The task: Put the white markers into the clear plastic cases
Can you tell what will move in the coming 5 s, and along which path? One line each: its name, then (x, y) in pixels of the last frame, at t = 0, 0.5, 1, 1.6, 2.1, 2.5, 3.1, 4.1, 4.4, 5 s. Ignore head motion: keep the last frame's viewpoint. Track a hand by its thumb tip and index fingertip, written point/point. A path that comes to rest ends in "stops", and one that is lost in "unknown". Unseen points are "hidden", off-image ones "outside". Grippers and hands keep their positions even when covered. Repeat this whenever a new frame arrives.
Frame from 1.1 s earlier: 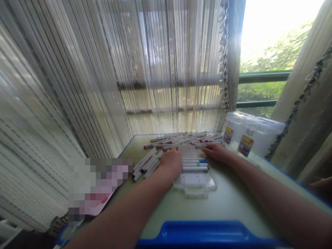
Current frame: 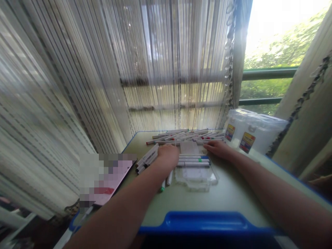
white marker with purple band: hidden hidden (203, 161) (205, 166) (203, 166) (201, 167) (204, 156) (203, 152) (202, 152) (201, 145)
left hand: (173, 154)/(174, 153) (175, 147)/(177, 147) (203, 168)/(209, 164) (206, 168)/(201, 167) (197, 165)/(194, 164) (193, 156)/(192, 161) (200, 160)/(198, 161) (198, 158)/(202, 157) (196, 157)/(200, 155) (197, 155)/(193, 151)
right hand: (204, 146)/(209, 152) (205, 145)/(210, 152) (204, 145)/(209, 152) (205, 145)/(208, 151) (205, 145)/(209, 151) (205, 145)/(209, 151) (205, 145)/(209, 151) (205, 145)/(209, 151) (208, 136)/(206, 141) (209, 145)/(209, 148)

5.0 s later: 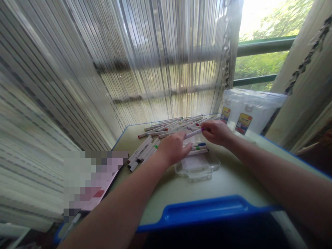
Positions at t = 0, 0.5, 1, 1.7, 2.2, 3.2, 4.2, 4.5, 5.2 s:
white marker with gray band and dark tip: (196, 151) (196, 151) (197, 152) (197, 145) (199, 148) (203, 148) (202, 155) (199, 156) (194, 157)
left hand: (192, 143)/(187, 140) (194, 151)/(183, 127) (194, 156)/(189, 153) (195, 150)/(193, 146) (197, 154)/(194, 151) (198, 152)/(197, 151) (193, 154)/(195, 152) (192, 153)/(195, 153) (200, 161)/(193, 155)
right hand: (204, 132)/(204, 135) (208, 126)/(208, 131) (208, 127)/(209, 132) (205, 128)/(209, 133) (205, 129)/(207, 133) unknown

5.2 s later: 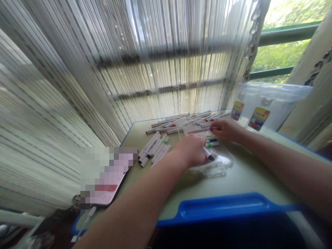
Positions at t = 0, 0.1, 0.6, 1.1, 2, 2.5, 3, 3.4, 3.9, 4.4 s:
white marker with gray band and dark tip: (207, 152) (207, 154) (205, 164) (205, 158) (204, 148) stops
left hand: (213, 156)/(204, 150) (207, 156)/(204, 152) (208, 146)/(200, 137) (194, 142)/(201, 140) (202, 147)/(202, 148) (201, 148)/(206, 149) (199, 144)/(198, 145) (201, 147)/(198, 146) stops

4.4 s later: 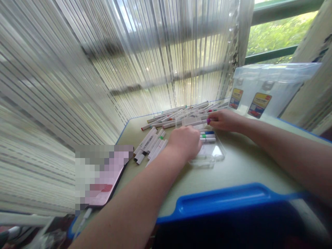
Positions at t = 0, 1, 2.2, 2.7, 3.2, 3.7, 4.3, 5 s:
left hand: (199, 139)/(195, 138) (200, 140)/(195, 138) (200, 141)/(195, 138) (200, 142)/(196, 139) (201, 144)/(197, 138) stops

